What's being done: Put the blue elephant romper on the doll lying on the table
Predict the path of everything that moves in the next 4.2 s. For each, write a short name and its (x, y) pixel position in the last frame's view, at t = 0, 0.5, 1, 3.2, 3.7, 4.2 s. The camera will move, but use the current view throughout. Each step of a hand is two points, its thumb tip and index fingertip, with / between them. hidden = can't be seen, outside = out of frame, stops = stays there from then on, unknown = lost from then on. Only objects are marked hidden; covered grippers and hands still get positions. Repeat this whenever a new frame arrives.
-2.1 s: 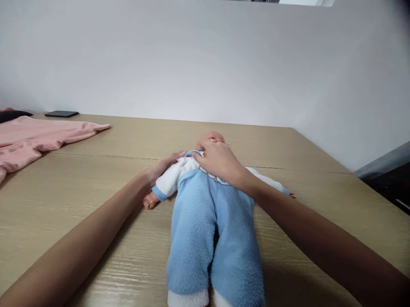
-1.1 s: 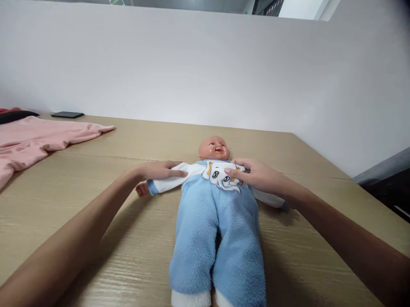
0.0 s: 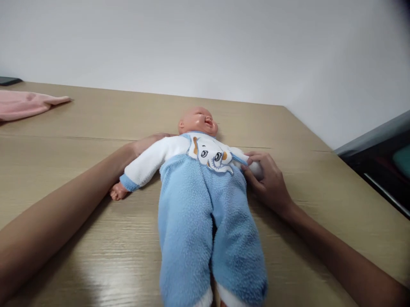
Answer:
baby doll in white top: (202, 166) (197, 165) (196, 168) (194, 172) stops
right hand: (244, 168)/(247, 166) (244, 177)/(251, 158) (262, 182)/(262, 165) unknown

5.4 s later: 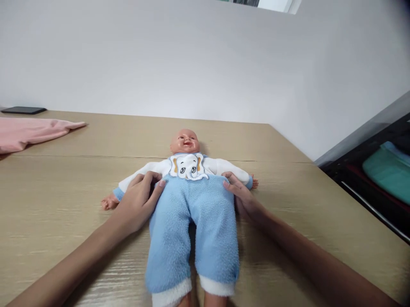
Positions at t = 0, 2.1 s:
right hand: (223, 181)/(222, 181) (230, 173)/(241, 158)

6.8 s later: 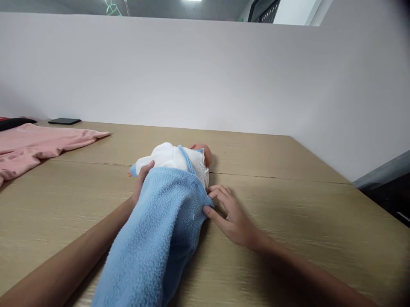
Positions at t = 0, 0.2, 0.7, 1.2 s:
baby doll in white top: (174, 175) (174, 176) (172, 173) (190, 182)
blue elephant romper: (160, 226) (161, 227) (163, 225) (187, 240)
right hand: (205, 208)/(207, 206) (206, 200)/(207, 199) (212, 198)/(214, 193) (225, 186)/(217, 172)

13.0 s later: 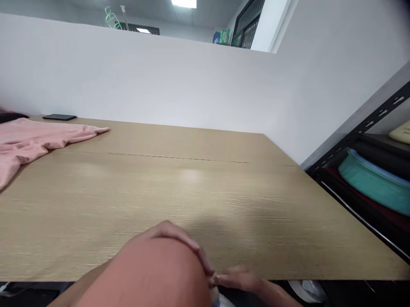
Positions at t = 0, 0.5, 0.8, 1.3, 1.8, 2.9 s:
baby doll in white top: hidden (191, 260) (190, 243) (191, 205) (191, 185) (191, 175)

